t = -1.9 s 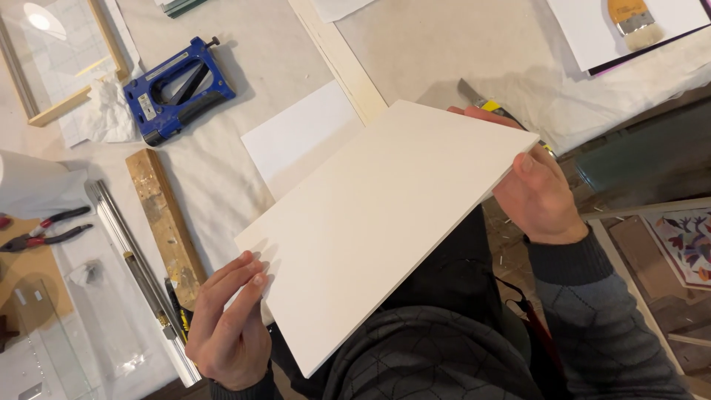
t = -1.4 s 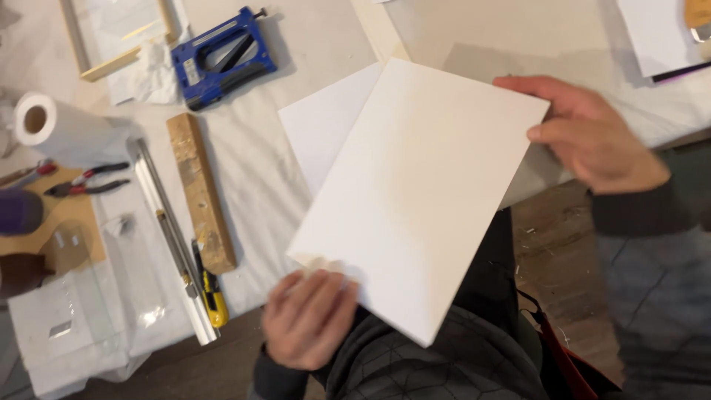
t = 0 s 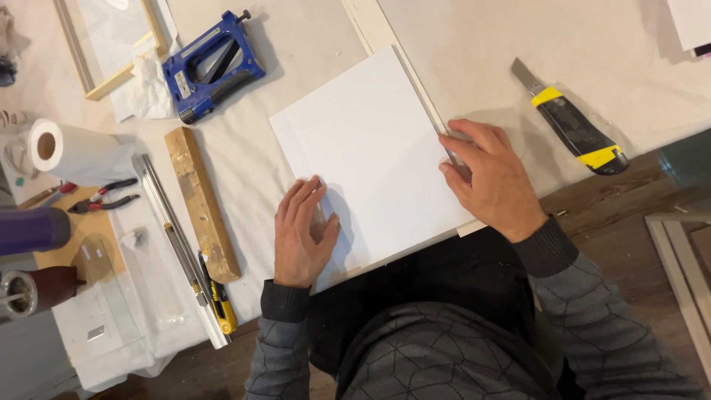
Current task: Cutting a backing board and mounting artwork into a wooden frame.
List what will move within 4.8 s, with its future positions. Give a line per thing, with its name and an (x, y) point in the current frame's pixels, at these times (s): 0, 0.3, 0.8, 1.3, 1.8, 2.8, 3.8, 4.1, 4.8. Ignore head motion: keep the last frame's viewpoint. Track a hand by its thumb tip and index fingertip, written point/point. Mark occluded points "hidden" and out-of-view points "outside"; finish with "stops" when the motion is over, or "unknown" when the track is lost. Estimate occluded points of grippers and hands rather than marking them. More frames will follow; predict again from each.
large black and yellow utility knife: (573, 126) (573, 126) (573, 126) (573, 126) (573, 126) (571, 111) (431, 79) (427, 79) (425, 76)
left hand: (335, 220)/(321, 187) (333, 222)/(322, 190) (335, 224)/(326, 194) (334, 224)/(327, 194) (393, 175)/(375, 129) (443, 185)/(400, 97) stops
right hand: (444, 168)/(443, 139) (443, 169)/(445, 139) (445, 168)/(445, 139) (447, 167)/(447, 138) (448, 166)/(448, 139) (562, 151)/(593, 118) (430, 116)/(429, 73) stops

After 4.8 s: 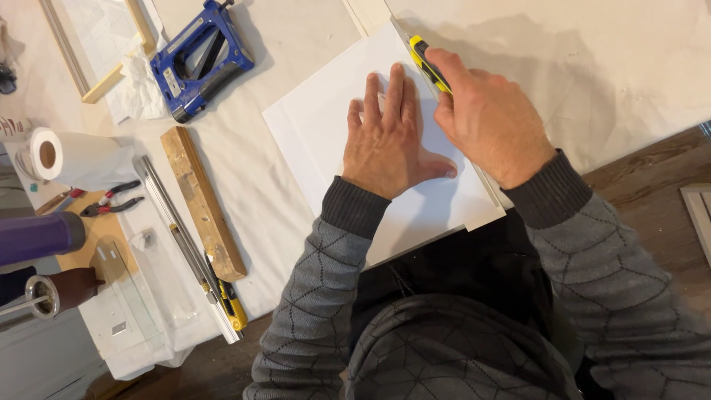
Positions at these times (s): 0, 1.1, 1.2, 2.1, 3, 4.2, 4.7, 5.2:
large black and yellow utility knife: (430, 67) (442, 86) (446, 89) (474, 138) (501, 177) (542, 247) (552, 270) (564, 285)
right hand: (444, 98)/(437, 51) (456, 118)/(448, 68) (460, 121)/(452, 71) (485, 174)/(480, 124) (518, 218)/(509, 163) (563, 297)/(551, 237) (571, 322)/(557, 256) (585, 333)/(572, 274)

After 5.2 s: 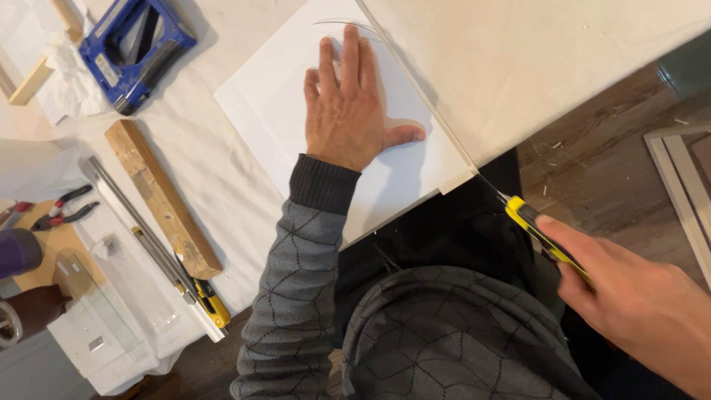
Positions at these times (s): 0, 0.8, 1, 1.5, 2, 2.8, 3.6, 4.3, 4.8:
purple figure artwork with white backing: (347, 108) (330, 126) (330, 126) (342, 119) (343, 121) (342, 113) (344, 107) (348, 96) (342, 101)
large black and yellow utility knife: (542, 232) (494, 12) (532, 39) (532, 39) (532, 39) (532, 39) (630, 77) (527, 177) (510, 187)
thin trimmed paper sliver: (380, 39) (380, 39) (380, 39) (393, 36) (388, 34) (516, 58) (431, 40) stops
left hand: (423, 140)/(360, 42) (452, 323)/(454, 280) (444, 321)/(448, 276) (411, 228)/(387, 170) (412, 229)/(393, 173) (407, 224)/(396, 174) (414, 187)/(402, 144) (426, 157)/(426, 84) (432, 160)/(432, 100)
right hand: (566, 277)/(549, 220) (472, 62)/(469, 26) (411, 57)/(418, 42) (403, 24)/(416, 23) (387, 35)/(401, 33) (543, 4)/(543, 14) (677, 122)/(667, 104) (539, 208)/(541, 165) (524, 224)/(522, 179)

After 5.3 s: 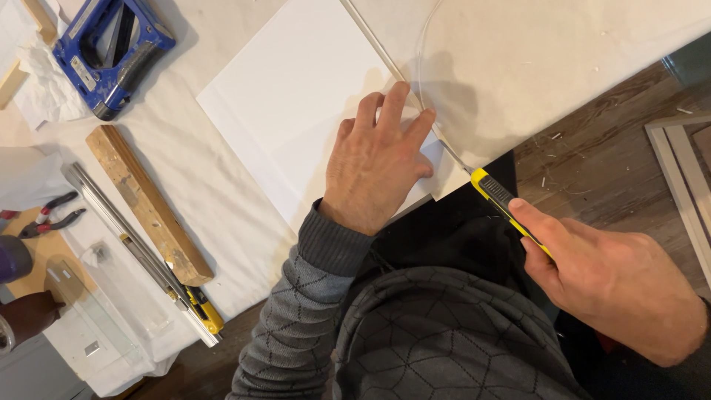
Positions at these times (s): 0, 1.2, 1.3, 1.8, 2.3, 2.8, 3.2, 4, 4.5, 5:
purple figure artwork with white backing: (333, 116) (336, 132) (336, 132) (336, 132) (336, 132) (336, 132) (344, 130) (382, 99) (295, 116) (303, 118)
large black and yellow utility knife: (510, 210) (610, 55) (608, 44) (523, 92) stops
thin trimmed paper sliver: (420, 56) (420, 56) (420, 56) (426, 89) (587, 157) hidden hidden hidden hidden hidden
left hand: (429, 173)/(428, 111) (441, 165)/(441, 98) (429, 187)/(424, 121) (376, 260)/(357, 223) (327, 252)/(303, 228) (315, 217)/(293, 203) (323, 182)/(299, 172) (338, 170)/(339, 146) (251, 198)/(242, 180) (257, 197)/(260, 172)
right hand: (531, 254)/(521, 204) (603, 80)/(640, 17) (599, 63)/(637, 0) (459, 82)/(437, 80) (606, 232)/(573, 214) (472, 153)/(476, 126) (406, 95)/(410, 67) (444, 30)/(453, 16) (433, 26)/(430, 29) (428, 64)/(413, 46)

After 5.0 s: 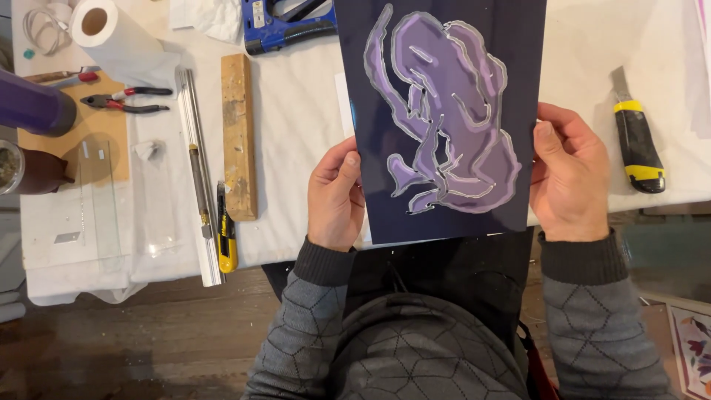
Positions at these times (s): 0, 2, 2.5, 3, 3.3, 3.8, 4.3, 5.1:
purple figure artwork with white backing: (440, 111) (429, 184) (432, 180) (421, 181) (432, 185) (454, 187) (440, 175) (409, 136)
flat brush with wooden handle: hidden hidden (618, 176) outside (527, 174) (478, 168) (587, 147) (588, 127)
left hand: (353, 155)/(364, 139) (350, 184)/(367, 171) (355, 187)/(369, 172) (346, 200)/(359, 183) (355, 205)/(369, 187) (375, 210)/(387, 194) (362, 191)/(378, 174) (322, 152)/(342, 134)

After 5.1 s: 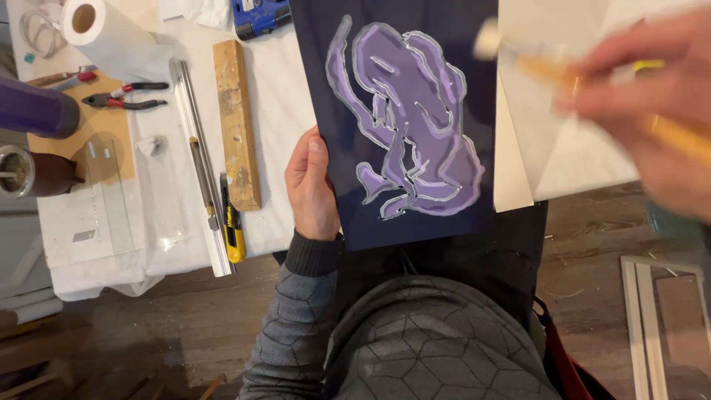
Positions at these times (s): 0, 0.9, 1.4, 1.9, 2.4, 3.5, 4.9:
purple figure artwork with white backing: (402, 117) (362, 115) (337, 140) (266, 153) (231, 165) (231, 171) hidden
large black and yellow utility knife: (647, 67) (647, 67) (647, 67) (706, 71) outside stops
flat brush with wooden handle: (589, 89) (630, 138) (563, 96) (658, 68) (682, 102) stops
left hand: (314, 141)/(333, 121) (285, 148)/(299, 127) (265, 180)/(280, 159) (201, 210)/(219, 179) (168, 232)/(185, 198) (169, 231)/(186, 200) (324, 153)/(327, 130)
right hand: (578, 139)/(550, 131) (618, 131)/(610, 119) (556, 132)/(570, 95) (649, 124)/(658, 98) (582, 83)/(586, 73) (579, 233)/(581, 231) unknown

